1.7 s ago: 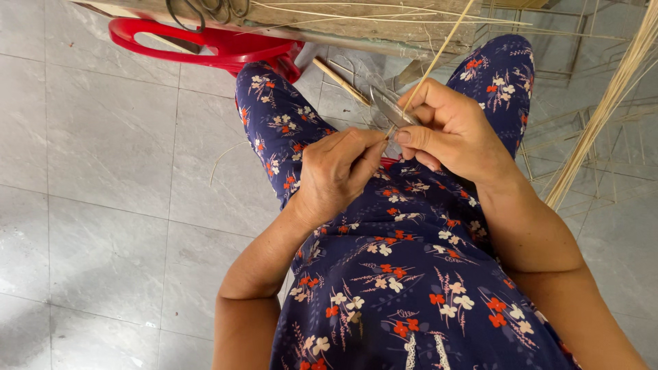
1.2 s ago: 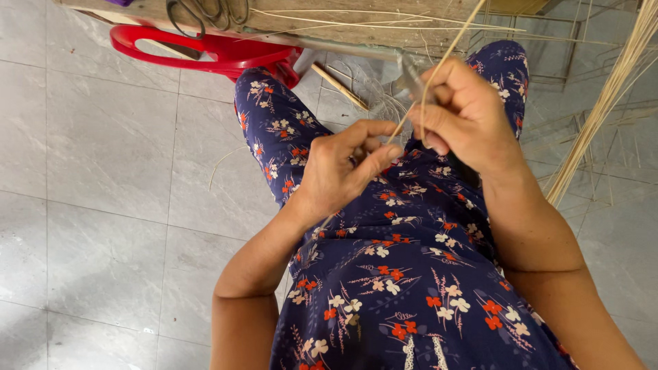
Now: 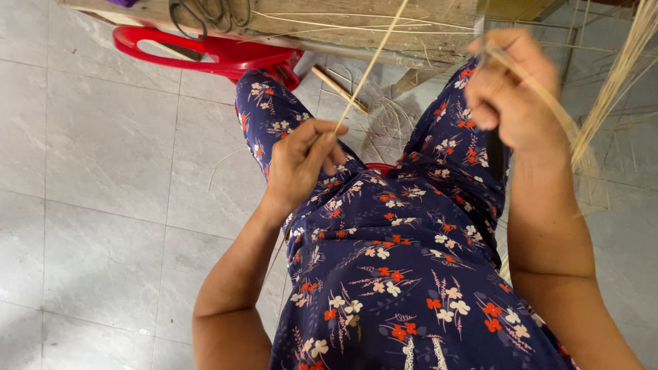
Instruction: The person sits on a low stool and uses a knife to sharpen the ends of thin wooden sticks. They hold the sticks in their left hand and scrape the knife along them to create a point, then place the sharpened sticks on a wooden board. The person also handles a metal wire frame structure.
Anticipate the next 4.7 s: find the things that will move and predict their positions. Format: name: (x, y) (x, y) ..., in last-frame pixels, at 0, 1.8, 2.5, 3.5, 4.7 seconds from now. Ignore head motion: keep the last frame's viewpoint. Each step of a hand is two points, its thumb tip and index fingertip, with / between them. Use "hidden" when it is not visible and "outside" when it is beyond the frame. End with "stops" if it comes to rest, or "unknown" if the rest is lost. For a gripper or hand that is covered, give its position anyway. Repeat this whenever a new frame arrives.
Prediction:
knife with black and red handle: (487, 87) (441, 89) (432, 93) (424, 99) (433, 125)
left hand: (332, 135)/(343, 131) outside outside unknown
right hand: (476, 75)/(478, 51) (436, 63)/(414, 51) (421, 64)/(399, 54) (411, 65)/(394, 50) (417, 108)/(401, 90)

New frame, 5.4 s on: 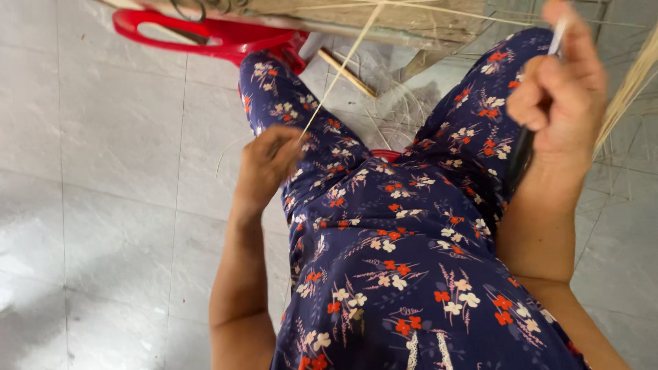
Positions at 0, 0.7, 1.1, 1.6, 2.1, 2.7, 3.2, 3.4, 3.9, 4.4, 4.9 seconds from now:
knife with black and red handle: (539, 98) (407, 137) (404, 131) (439, 105) (495, 80) (549, 61) (408, 139) (404, 141) (451, 104) (417, 122) (433, 106)
thin wooden stick: (347, 60) (431, 57) (433, 58) (438, 60) (436, 73) (405, 97) (236, 27) (280, 74) (395, 53) (384, 88) (387, 93)
left hand: (300, 142)/(304, 141) (355, 121)/(358, 124) (361, 131)/(364, 137) (349, 140)/(351, 146) (310, 161)/(311, 167) (269, 170)/(272, 172) (282, 73)/(283, 65) (319, 65)/(317, 61) (352, 111)/(353, 85) (364, 110)/(362, 102) (349, 128)/(349, 122)
right hand: (535, 65)/(538, 26) (393, 126)/(378, 84) (388, 124)/(377, 104) (421, 92)/(413, 79) (480, 57)/(475, 48) (545, 24)/(541, 26) (392, 129)/(367, 100) (387, 128)/(366, 88) (441, 78)/(422, 38) (404, 109)/(390, 69) (420, 89)/(410, 66)

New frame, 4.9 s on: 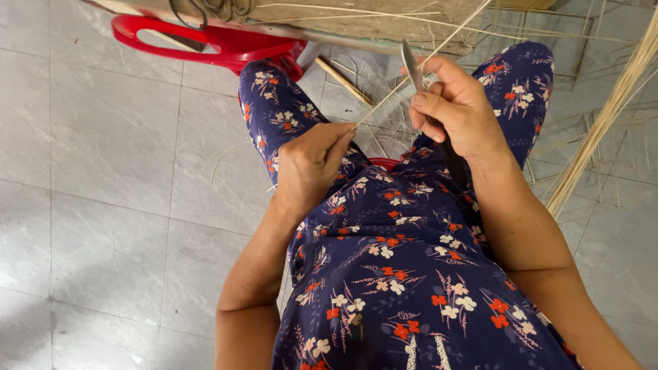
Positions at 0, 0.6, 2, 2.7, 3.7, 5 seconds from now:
knife with black and red handle: (431, 111) (498, 79) (440, 111) (488, 96) (422, 121) (426, 125)
thin wooden stick: (386, 99) (353, 115) (375, 123) (350, 126) (342, 149) hidden
left hand: (349, 133)/(349, 127) (317, 145)/(318, 140) (338, 159)/(345, 159) (319, 160)/(327, 163) (370, 96)/(376, 84) unknown
right hand: (418, 94)/(408, 72) (491, 47)/(485, 31) (424, 94)/(410, 79) (482, 69)/(481, 22) (411, 100)/(401, 45) (419, 90)/(409, 60)

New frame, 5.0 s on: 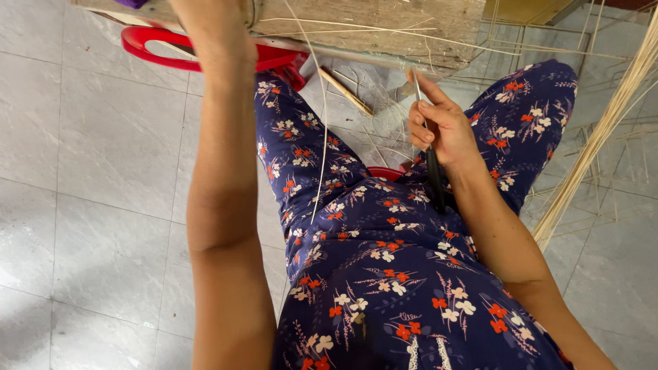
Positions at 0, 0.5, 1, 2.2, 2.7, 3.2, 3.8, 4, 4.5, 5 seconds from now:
knife with black and red handle: (427, 139) (416, 150) (416, 152) (415, 151) (418, 133) (400, 140) (446, 116) (464, 107) (513, 92) (411, 147)
thin wooden stick: (391, 30) (391, 30) (391, 30) (330, 6) (391, 36) (437, 63) (428, 81) (425, 85) (414, 97) (428, 77)
right hand: (421, 105)/(411, 76) (396, 121)/(388, 100) (397, 121)/(386, 104) (396, 122)/(384, 113) (404, 111)/(395, 81) (382, 123)/(368, 99) (431, 100)/(419, 81) (453, 90)/(443, 70) (516, 60)/(511, 43) (399, 139)/(379, 102)

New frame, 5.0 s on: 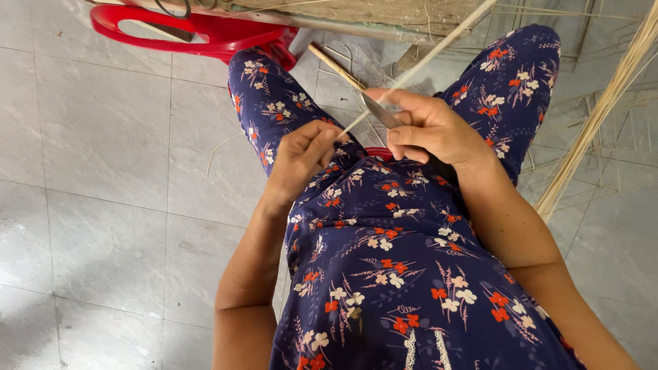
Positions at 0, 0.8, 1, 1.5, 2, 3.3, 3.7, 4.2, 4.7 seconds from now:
knife with black and red handle: (406, 139) (457, 92) (482, 75) (479, 90) (405, 113) (454, 90) (486, 75) (433, 118) (412, 121)
thin wooden stick: (422, 64) (418, 72) (403, 88) (286, 68) (316, 56) (369, 100) (348, 112) (263, 52) hidden
left hand: (330, 131)/(343, 139) (322, 152)/(327, 156) (305, 166)/(312, 172) (286, 92)/(293, 82) (338, 60)/(342, 49) (335, 124)/(338, 120) (317, 133)/(320, 131) (300, 29)/(298, 28) outside
right hand: (393, 131)/(372, 92) (446, 72)/(434, 50) (473, 54)/(463, 35) (476, 60)/(471, 27) (393, 100)/(377, 58) (440, 73)/(428, 44) (478, 49)/(471, 20) (416, 102)/(402, 84) (396, 106)/(382, 92)

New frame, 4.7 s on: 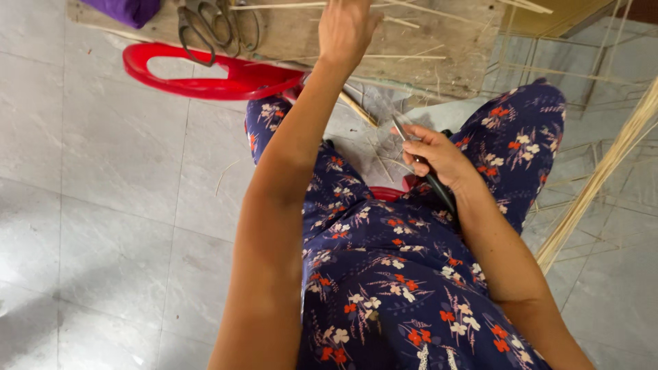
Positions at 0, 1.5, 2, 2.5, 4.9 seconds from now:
knife with black and red handle: (419, 161) (444, 103) (424, 103) (424, 101) (425, 73)
thin wooden stick: (368, 56) (384, 34) hidden hidden hidden
left hand: (378, 16)/(367, 3) (355, 56)/(352, 46) unknown
right hand: (405, 146)/(392, 132) (439, 68)/(430, 56) (414, 88)/(404, 63) (399, 82)/(387, 60) (398, 64)/(397, 32)

